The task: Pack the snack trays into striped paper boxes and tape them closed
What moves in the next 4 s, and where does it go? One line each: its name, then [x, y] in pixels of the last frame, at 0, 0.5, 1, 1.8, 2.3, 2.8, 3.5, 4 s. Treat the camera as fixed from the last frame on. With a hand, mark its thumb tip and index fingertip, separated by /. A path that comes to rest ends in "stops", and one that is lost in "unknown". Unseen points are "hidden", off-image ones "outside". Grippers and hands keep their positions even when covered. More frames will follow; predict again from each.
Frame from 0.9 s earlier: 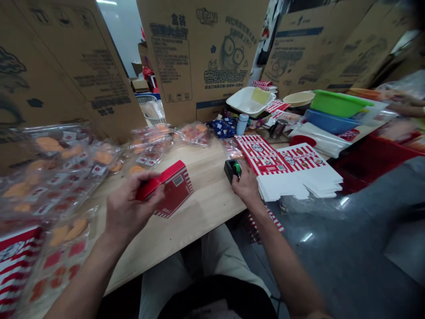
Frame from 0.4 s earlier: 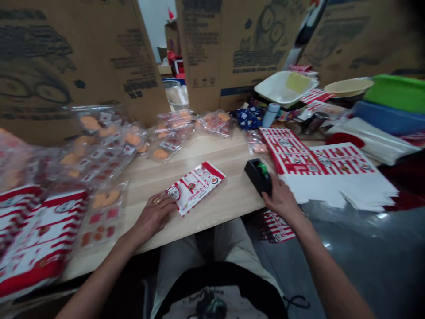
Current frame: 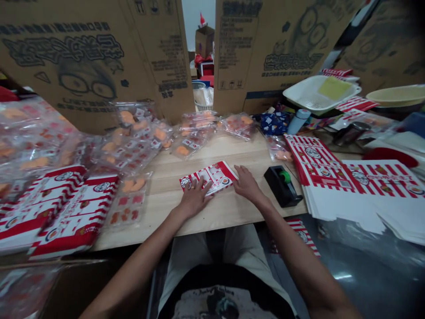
red and white striped paper box: [209, 180] [198, 196] [185, 195] [178, 197] [158, 184] [154, 213] [156, 212] [176, 209]
clear wrapped snack tray: [187, 146] [187, 146] [187, 147] [228, 169] [225, 169] [205, 177] [207, 188] [210, 204]
left hand: [210, 197]/[210, 183] [199, 213]/[206, 199] [189, 211]/[194, 198] [188, 218]/[196, 181] [160, 203]/[153, 157] [154, 220]/[178, 169] [162, 218]/[185, 179] [183, 226]/[197, 187]
right hand: [237, 181]/[235, 167] [225, 183]/[221, 185] [195, 158]/[189, 149] [236, 181]/[228, 169] [226, 181]/[221, 164] [233, 187]/[203, 169] [222, 202]/[203, 178] [227, 214]/[208, 196]

